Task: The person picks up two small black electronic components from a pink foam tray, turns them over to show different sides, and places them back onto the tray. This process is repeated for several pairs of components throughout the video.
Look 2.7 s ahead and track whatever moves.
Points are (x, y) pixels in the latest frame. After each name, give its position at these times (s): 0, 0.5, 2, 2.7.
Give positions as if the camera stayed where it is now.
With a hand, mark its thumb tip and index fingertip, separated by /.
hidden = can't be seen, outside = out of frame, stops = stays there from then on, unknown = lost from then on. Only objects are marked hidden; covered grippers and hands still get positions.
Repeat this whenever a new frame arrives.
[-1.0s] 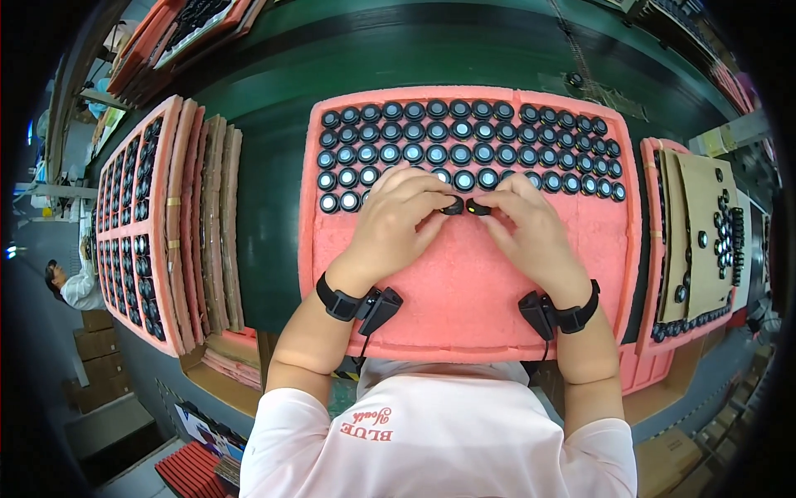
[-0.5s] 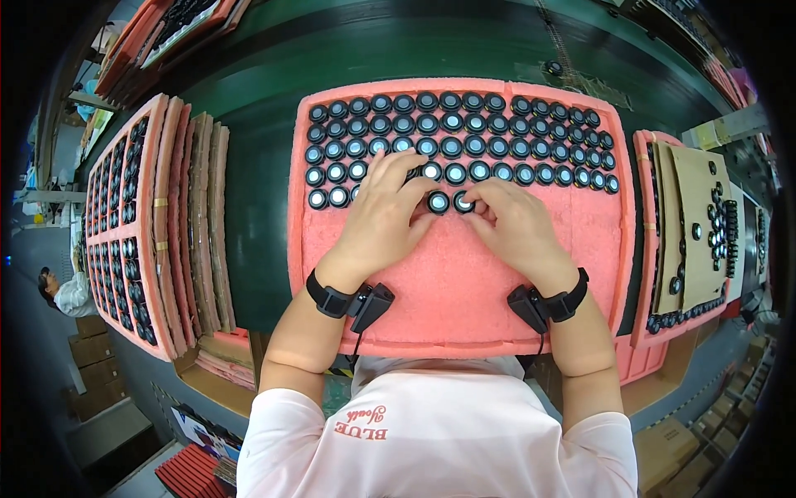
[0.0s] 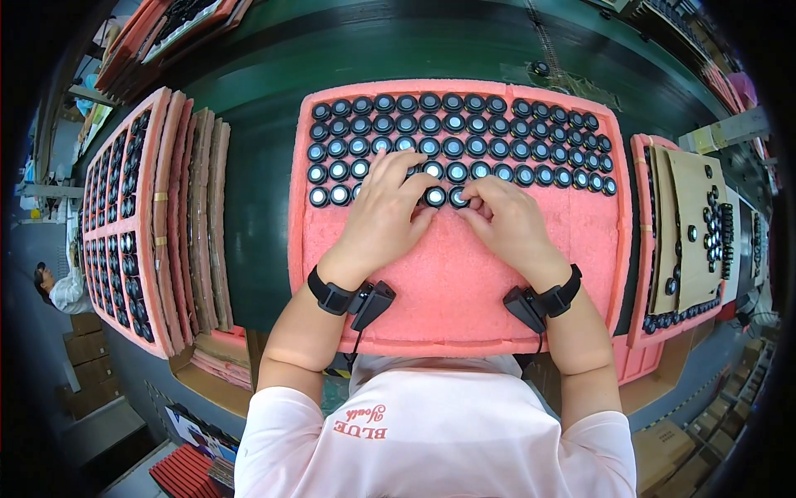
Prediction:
small black round component: (540, 68) (540, 68) (499, 204) (483, 214)
left hand: (428, 209)/(432, 183) (433, 207)/(435, 184) (436, 207)/(438, 193) (440, 211)/(447, 194)
right hand: (464, 211)/(468, 197) (495, 139)/(503, 128) (492, 213)/(496, 198) (481, 223)/(481, 205)

